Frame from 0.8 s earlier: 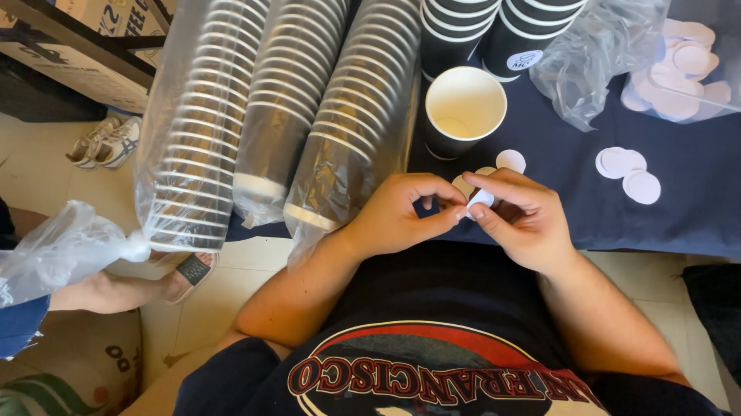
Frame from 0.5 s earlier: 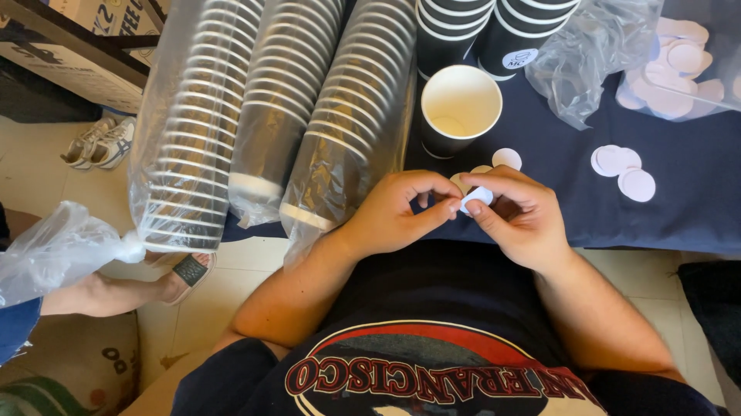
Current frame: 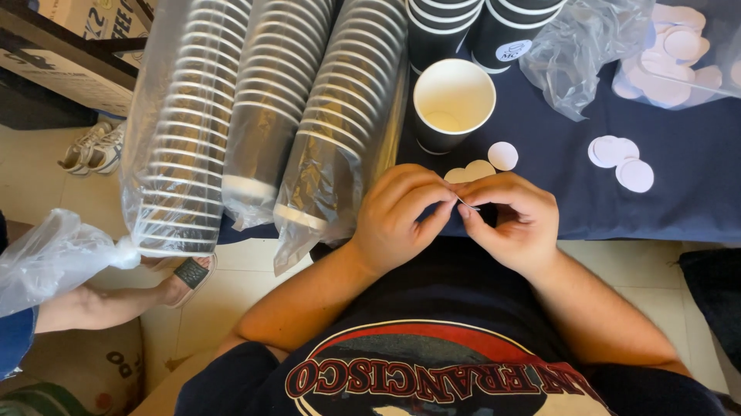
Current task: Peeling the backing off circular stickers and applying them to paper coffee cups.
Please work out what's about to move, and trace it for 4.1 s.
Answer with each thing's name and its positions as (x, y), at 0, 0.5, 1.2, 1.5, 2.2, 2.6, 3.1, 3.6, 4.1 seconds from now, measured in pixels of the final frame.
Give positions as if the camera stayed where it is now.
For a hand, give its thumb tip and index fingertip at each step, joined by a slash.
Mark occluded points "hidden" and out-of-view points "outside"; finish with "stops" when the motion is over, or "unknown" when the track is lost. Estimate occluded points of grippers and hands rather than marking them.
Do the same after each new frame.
left hand: (452, 196)/(453, 196) (455, 193)/(453, 193) (451, 191)/(449, 195) (451, 190)/(448, 197) (444, 195)/(439, 203) stops

